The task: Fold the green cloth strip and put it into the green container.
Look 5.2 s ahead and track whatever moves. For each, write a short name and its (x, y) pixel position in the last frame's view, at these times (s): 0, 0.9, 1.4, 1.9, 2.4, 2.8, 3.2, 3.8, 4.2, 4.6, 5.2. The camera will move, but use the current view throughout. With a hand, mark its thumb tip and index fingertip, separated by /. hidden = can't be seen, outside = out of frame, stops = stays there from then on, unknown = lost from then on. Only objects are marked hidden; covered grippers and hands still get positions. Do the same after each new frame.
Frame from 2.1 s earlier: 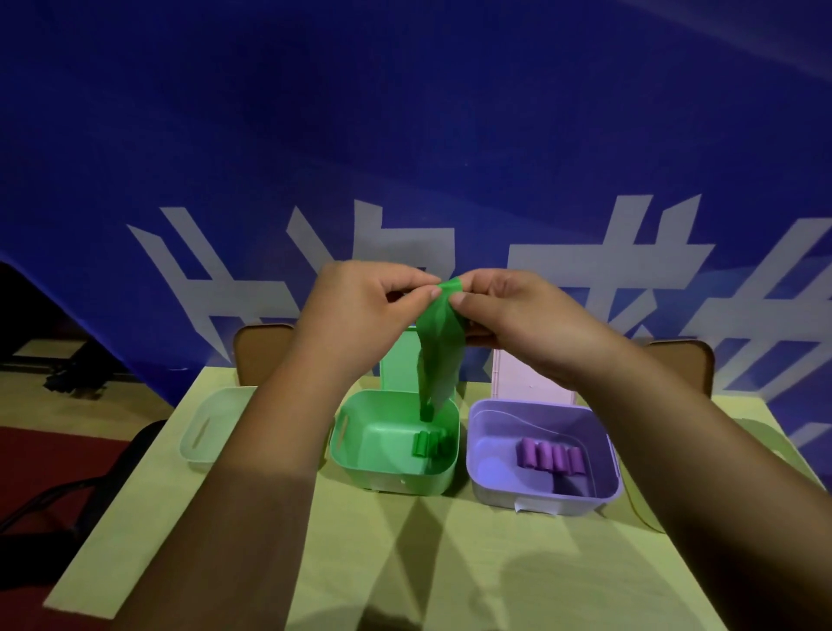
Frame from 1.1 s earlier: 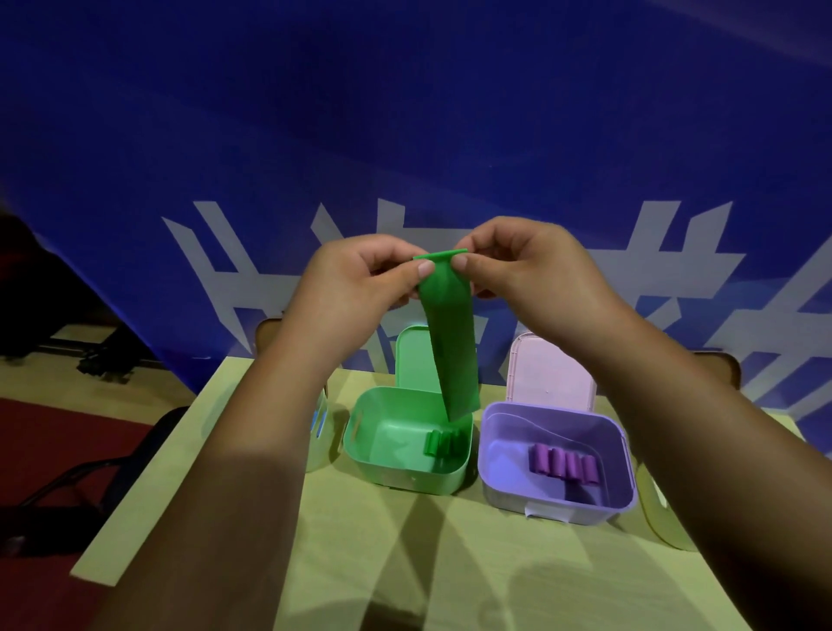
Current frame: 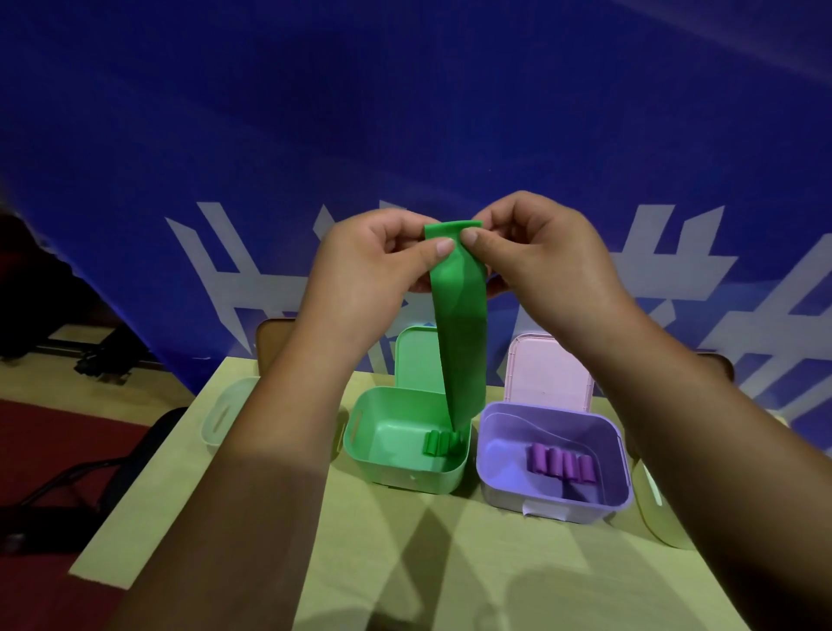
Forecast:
green cloth strip: (460, 319) (452, 306) (452, 298) (460, 312) (454, 318) (456, 314) (457, 313) (445, 314) (439, 324) (436, 321) (447, 323)
left hand: (441, 244)/(445, 233) (426, 221)/(432, 213) (428, 203)/(439, 225) (435, 212)/(447, 222) (435, 216)/(449, 224) (440, 230)/(448, 231) (437, 234)/(448, 231) (431, 257)/(439, 238) (423, 254)/(431, 233) (411, 258)/(420, 238) (423, 244)/(424, 215)
right hand: (474, 236)/(476, 238) (470, 232)/(466, 237) (469, 210)/(464, 209) (477, 220)/(472, 218) (480, 222)/(472, 221) (472, 224)/(467, 229) (471, 230)/(466, 231) (460, 252)/(455, 231) (451, 244)/(447, 243) (442, 241)/(441, 246) (445, 230)/(442, 243)

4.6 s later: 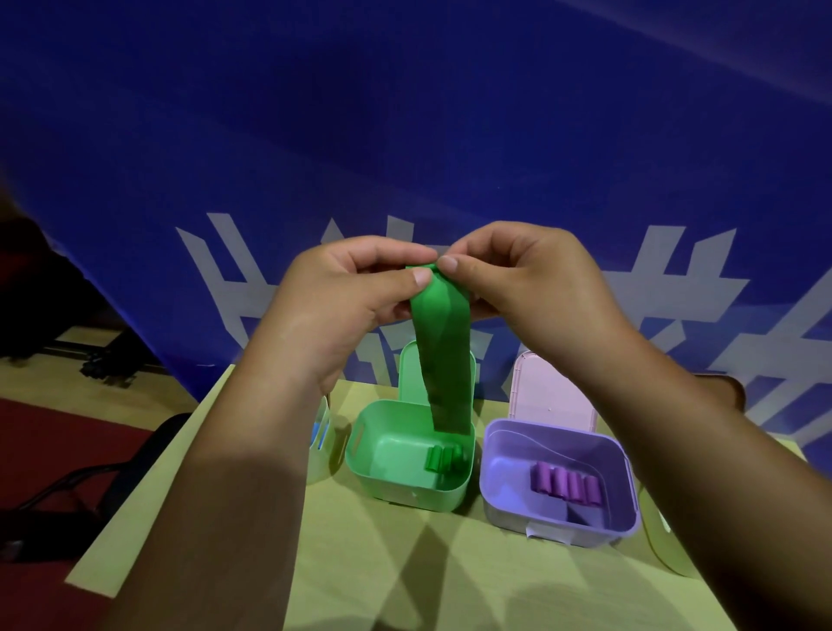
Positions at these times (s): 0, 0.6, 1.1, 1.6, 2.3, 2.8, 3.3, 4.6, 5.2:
green cloth strip: (443, 343) (454, 346) (435, 363) (458, 364) (459, 357) (458, 356) (448, 351) (462, 320) (470, 344)
left hand: (419, 280)/(429, 259) (431, 266)/(433, 237) (417, 270)/(422, 261) (433, 271)/(441, 258) (455, 288)/(453, 255) (448, 284)/(448, 255) (452, 279)/(452, 250) (456, 274)/(456, 260) (446, 284)/(444, 271)
right hand: (451, 263)/(449, 268) (454, 253)/(450, 265) (450, 272)/(443, 266) (473, 278)/(471, 272) (494, 286)/(492, 276) (486, 282)/(482, 276) (482, 287)/(479, 279) (471, 276)/(478, 264) (476, 281)/(475, 271)

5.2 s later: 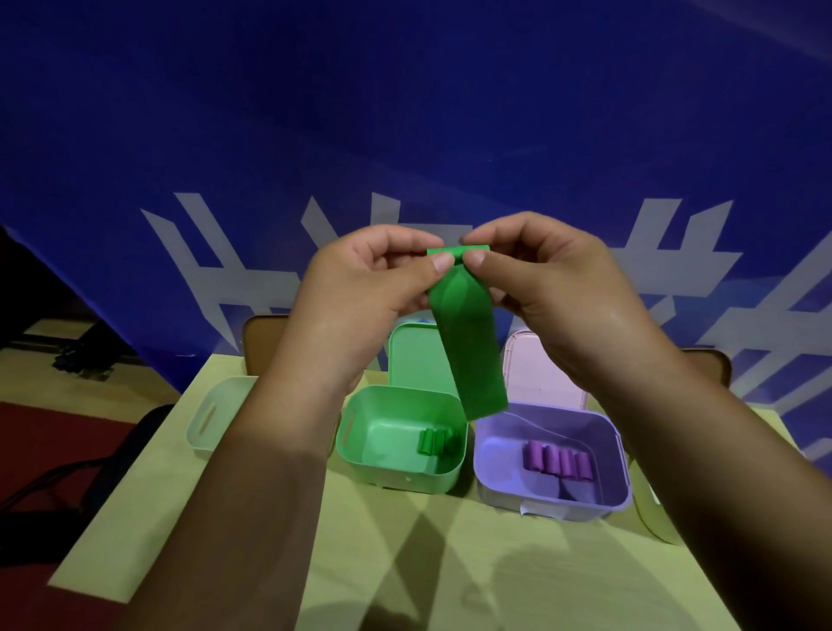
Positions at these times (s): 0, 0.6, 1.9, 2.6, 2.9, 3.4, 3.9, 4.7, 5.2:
green cloth strip: (467, 328) (458, 344) (437, 319) (444, 330) (437, 320) (438, 324) (435, 329) (425, 318) (436, 317)
left hand: (440, 264)/(437, 250) (430, 294)/(423, 264) (421, 265)/(406, 232) (428, 278)/(416, 247) (418, 277)/(416, 257) (421, 295)/(418, 273) (418, 280)/(415, 253) (411, 300)/(403, 266) (415, 305)/(413, 268)
right hand: (472, 260)/(470, 249) (467, 279)/(459, 269) (465, 263)/(456, 246) (460, 258)/(451, 258) (452, 259)/(448, 264) (443, 279)/(444, 266) (447, 281)/(446, 259) (444, 276)/(434, 270) (444, 281)/(435, 271)

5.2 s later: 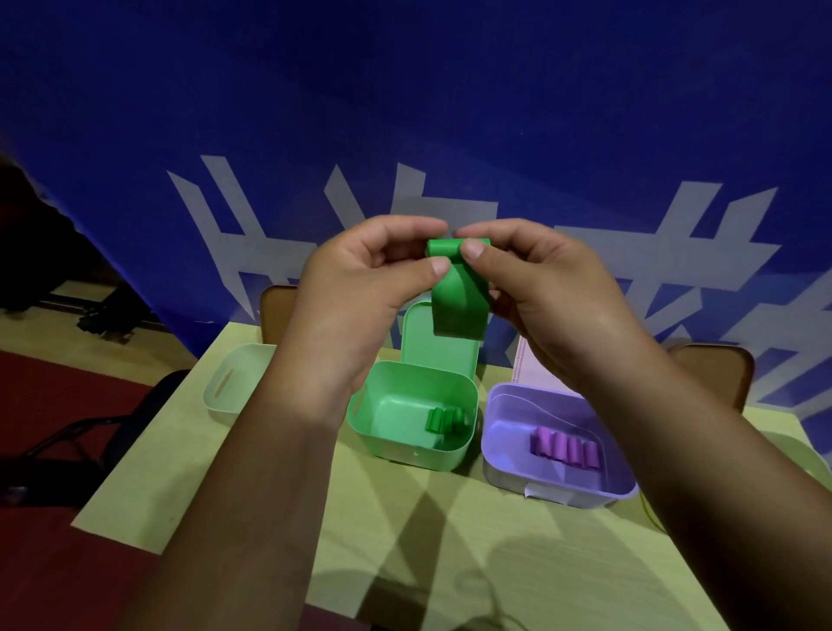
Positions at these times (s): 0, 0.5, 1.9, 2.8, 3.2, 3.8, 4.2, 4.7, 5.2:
green cloth strip: (459, 286) (470, 297) (447, 307) (424, 297) (414, 300) (421, 348) (424, 386) (426, 409) (426, 412)
left hand: (439, 272)/(439, 235) (446, 275)/(440, 240) (424, 294)/(422, 270) (399, 293)/(405, 283) (400, 314)/(398, 276) (421, 351)/(413, 334) (425, 388)/(417, 379) (423, 412)/(420, 404) (414, 406)/(420, 409)
right hand: (470, 249)/(461, 239) (478, 255)/(463, 258) (458, 290)/(452, 271) (445, 300)/(439, 284) (434, 307)/(429, 296) (420, 365)/(428, 354) (420, 399)/(432, 392) (441, 417)/(438, 417) (443, 413)/(435, 420)

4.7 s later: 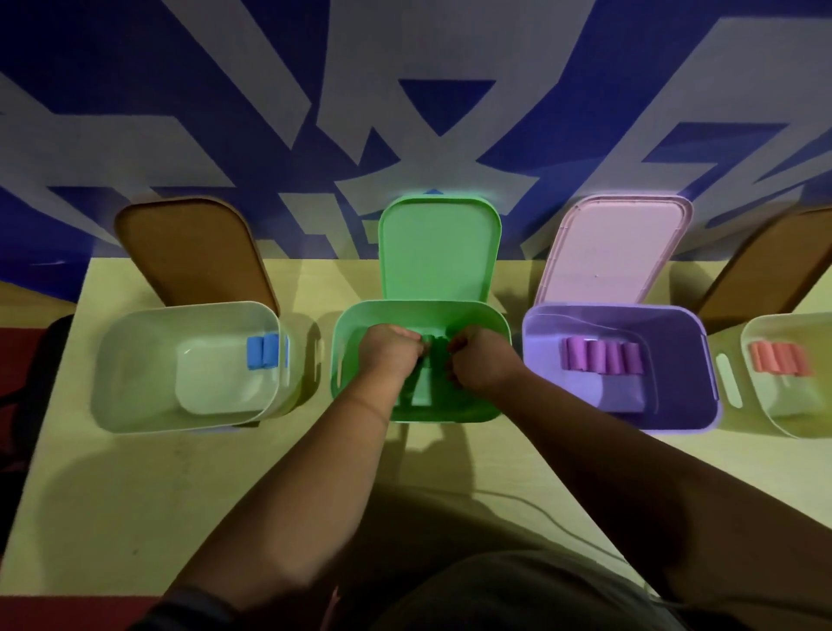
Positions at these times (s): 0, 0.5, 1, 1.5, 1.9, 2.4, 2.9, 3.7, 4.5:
green cloth strip: (432, 347) (431, 350) (401, 363) (401, 363) (401, 363) (403, 349) (404, 337) (430, 342) (420, 347)
left hand: (426, 349)/(423, 343) (412, 342)/(419, 343) (403, 325)/(407, 323) (342, 372)/(349, 369) (390, 366)/(409, 361) (406, 352)/(409, 352) (380, 343)/(387, 346) (418, 349)/(421, 349) (414, 361)/(416, 338)
right hand: (456, 360)/(450, 357) (458, 355)/(448, 363) (467, 333)/(450, 333) (450, 358)/(430, 371) (453, 372)/(452, 365) (446, 358)/(439, 353) (438, 350)/(431, 349) (442, 342)/(438, 350) (430, 341)/(428, 351)

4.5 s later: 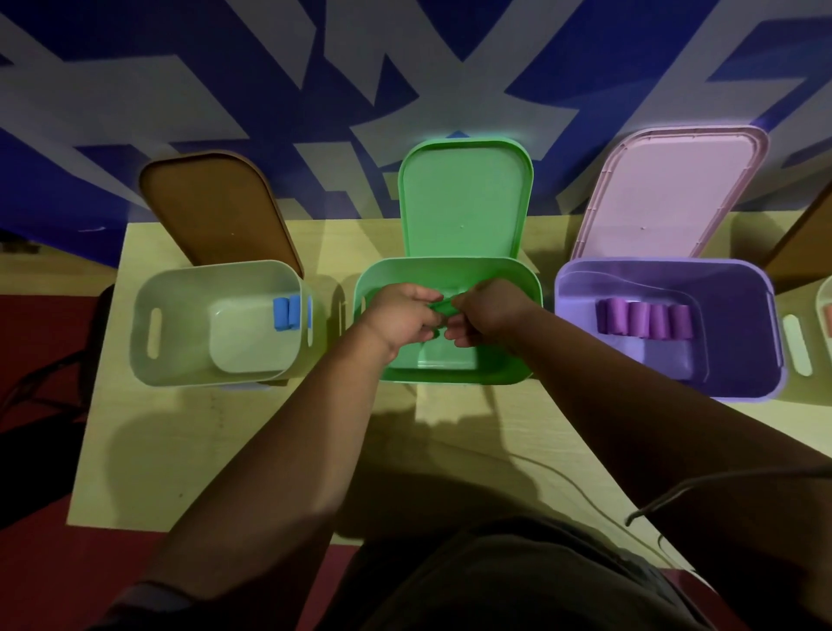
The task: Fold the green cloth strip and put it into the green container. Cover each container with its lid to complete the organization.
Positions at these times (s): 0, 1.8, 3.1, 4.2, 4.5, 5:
brown lid: (218, 211) (218, 211) (218, 211) (218, 211) (217, 209) (132, 254)
left hand: (438, 322)/(441, 299) (437, 321)/(438, 317) (409, 309)/(409, 308) (137, 222)/(156, 219) (113, 196)/(147, 216) (85, 246)/(108, 239)
right hand: (455, 301)/(453, 312) (465, 313)/(467, 321) (477, 300)/(468, 294) (251, 218)/(275, 220) (243, 213)/(270, 198) (108, 273)/(123, 249)

